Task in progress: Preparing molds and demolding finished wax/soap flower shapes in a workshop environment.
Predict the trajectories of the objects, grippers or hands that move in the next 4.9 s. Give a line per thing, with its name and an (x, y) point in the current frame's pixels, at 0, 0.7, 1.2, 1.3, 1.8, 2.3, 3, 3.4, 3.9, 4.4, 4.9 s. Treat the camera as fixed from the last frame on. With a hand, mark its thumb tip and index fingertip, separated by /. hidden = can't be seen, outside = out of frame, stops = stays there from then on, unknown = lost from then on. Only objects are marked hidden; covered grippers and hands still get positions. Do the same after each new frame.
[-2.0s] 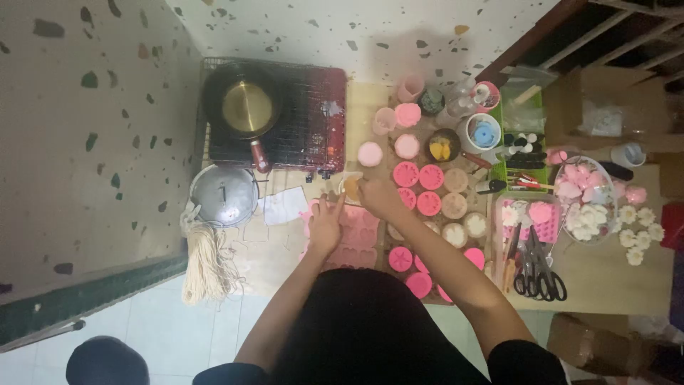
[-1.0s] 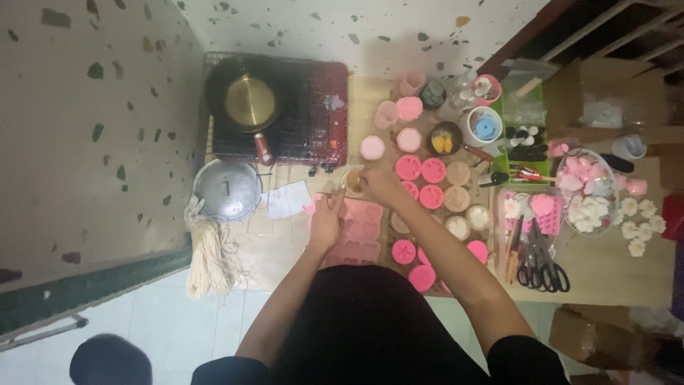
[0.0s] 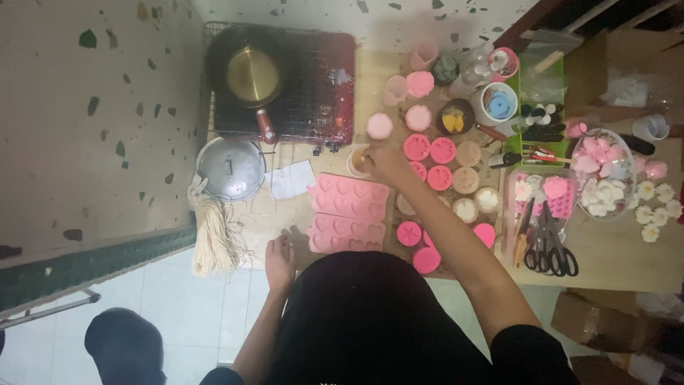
left hand: (291, 245)/(286, 236) (287, 244)/(283, 236) (292, 241)/(289, 234) (301, 238)/(298, 230) (364, 207)/(360, 188) (360, 207)/(360, 185) (363, 209)/(364, 190) (363, 200)/(360, 191) (362, 208)/(363, 194) (359, 209)/(361, 193) (333, 242)/(333, 227)
right hand: (366, 161)/(369, 160) (366, 163)/(370, 160) (367, 162)/(370, 160) (365, 157)/(362, 155) (368, 164)/(373, 163) (367, 164)/(366, 161) (365, 166)/(364, 163) (368, 165)/(368, 163) (364, 164)/(360, 161) (371, 153)/(367, 145) (379, 201)/(380, 199)

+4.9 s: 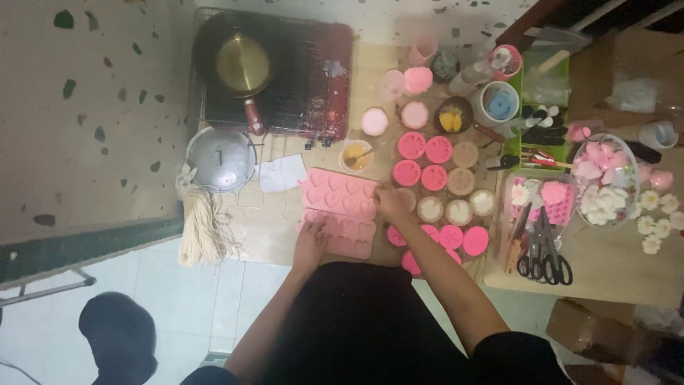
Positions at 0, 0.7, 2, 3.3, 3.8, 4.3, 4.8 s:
left hand: (325, 237)/(326, 222) (314, 242)/(313, 229) (351, 168)/(345, 147) (346, 159)/(346, 150) (346, 158)/(345, 149) (350, 157)/(341, 155) (349, 158)/(340, 155)
right hand: (374, 196)/(376, 194) (376, 175)/(382, 168) (361, 156)/(359, 147) (360, 151)/(365, 150) stops

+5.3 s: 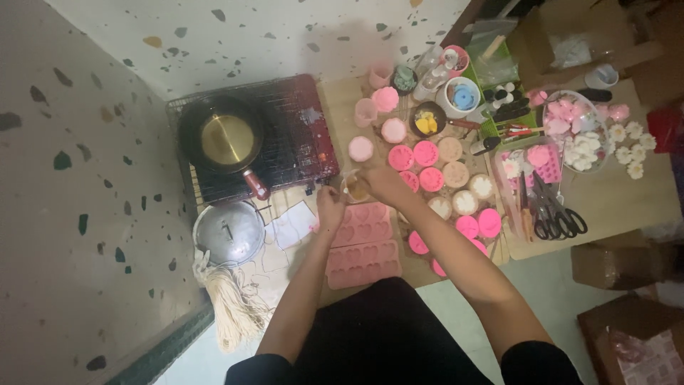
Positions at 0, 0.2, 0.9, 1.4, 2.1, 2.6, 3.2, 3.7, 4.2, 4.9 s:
small stirring spoon: (356, 183) (355, 181) (376, 192) (376, 192) (376, 192) (376, 192) (376, 192) hidden hidden hidden
round beige silicone flower mold: (439, 207) (439, 207) (439, 207) (446, 211) (505, 237) (575, 246) outside outside outside outside
white wax daisy: (439, 207) (439, 207) (439, 207) (445, 211) (506, 236) (576, 246) outside outside outside outside
left hand: (344, 193)/(335, 192) (343, 193)/(335, 191) (342, 230)/(337, 228) (410, 259)/(406, 256) (516, 244)/(510, 230) (596, 251)/(587, 235) outside outside outside outside
right hand: (359, 184)/(361, 180) (360, 182)/(360, 179) (442, 225)/(451, 218) (436, 225)/(451, 197) (510, 246)/(502, 242) (582, 262)/(571, 251) outside outside outside outside

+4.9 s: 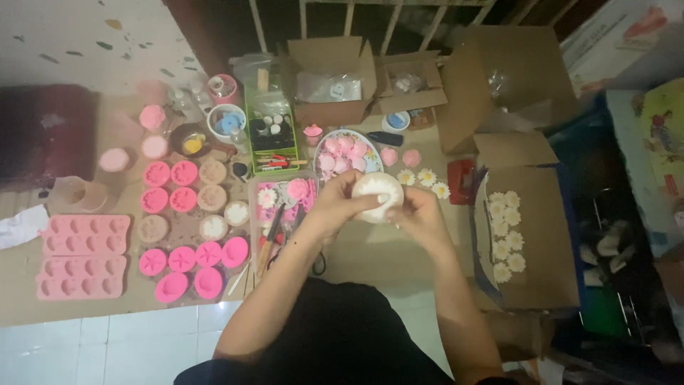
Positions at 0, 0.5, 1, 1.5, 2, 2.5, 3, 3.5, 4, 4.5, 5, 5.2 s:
round beige silicone flower mold: (377, 198) (378, 214) (380, 203) (382, 194) (381, 207) (376, 210) (379, 203) (382, 207) (386, 201) (389, 207) stops
white wax daisy: (377, 197) (378, 214) (380, 204) (382, 195) (382, 210) (377, 211) (380, 204) (382, 208) (386, 202) (388, 207) (387, 213) (387, 215)
left hand: (379, 197)/(375, 189) (380, 213)/(386, 204) (382, 198)/(384, 191) (380, 189)/(382, 183) (381, 195)/(393, 193) (374, 199)/(380, 195) (380, 192)/(386, 190) (380, 192)/(388, 195) (386, 194)/(388, 189) (374, 186)/(384, 194) stops
right hand: (393, 203)/(389, 203) (402, 217)/(386, 212) (396, 209)/(391, 205) (390, 210)/(389, 206) (401, 222)/(392, 219) (393, 224)/(387, 219) (385, 224)/(382, 217) (393, 230)/(388, 218) (388, 233)/(416, 184) (378, 223)/(428, 182) (376, 230)/(421, 190) (377, 232)/(420, 195)

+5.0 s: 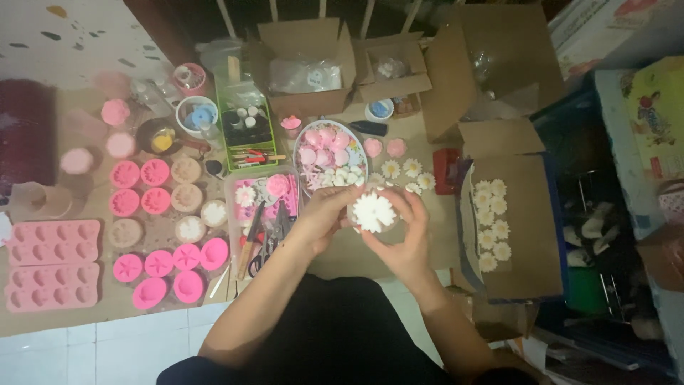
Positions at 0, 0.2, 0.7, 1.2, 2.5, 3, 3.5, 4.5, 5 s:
round beige silicone flower mold: (373, 210) (373, 210) (365, 203) (340, 206) (165, 346) outside outside outside outside
white wax daisy: (373, 212) (373, 213) (427, 187) (418, 193) hidden hidden hidden (354, 237) (354, 237)
short thin wick: hidden hidden hidden hidden hidden (18, 322) outside outside outside
left hand: (358, 187)/(369, 191) (355, 186)/(367, 193) (353, 189)/(357, 191) (322, 192)/(331, 196) (128, 361)/(145, 346) outside outside outside outside
right hand: (362, 229)/(408, 189) (363, 232)/(407, 194) (423, 200)/(441, 169) (438, 194)/(415, 182) (231, 243)/(232, 218) (21, 319)/(11, 318) outside outside outside

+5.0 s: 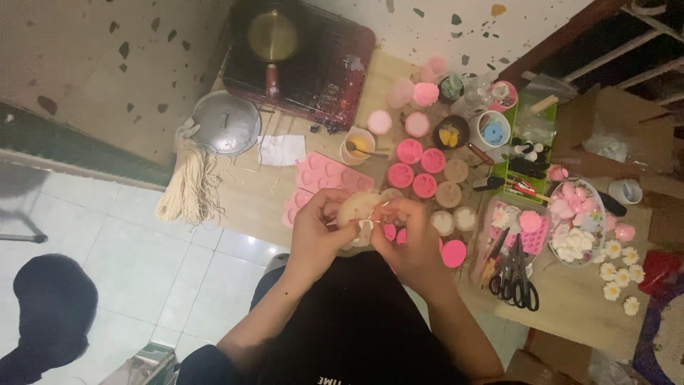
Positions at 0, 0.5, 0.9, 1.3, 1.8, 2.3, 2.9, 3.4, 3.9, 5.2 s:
round beige silicone flower mold: (362, 217) (367, 224) (369, 231) (385, 229) (386, 224) (391, 221) (392, 220) (396, 226) (434, 202) (434, 202)
short thin wick: (377, 212) (368, 228) (376, 228) (384, 227) (393, 227) (387, 228) hidden hidden hidden hidden
left hand: (357, 225)/(351, 200) (360, 226)/(354, 203) (366, 227)/(357, 212) (370, 231)/(367, 211) (372, 230)/(368, 210) (377, 233)/(374, 212) (380, 228)/(375, 211) (382, 232)/(377, 222) (322, 240)/(323, 234) (446, 226)/(450, 212)
right hand: (373, 227)/(391, 205) (379, 232)/(397, 211) (376, 245)/(387, 217) (395, 238)/(401, 207) (394, 234)/(403, 223) (391, 231)/(391, 222) (390, 230)/(393, 221) (401, 235)/(399, 231) (425, 206)/(426, 200) (450, 240)/(448, 231)

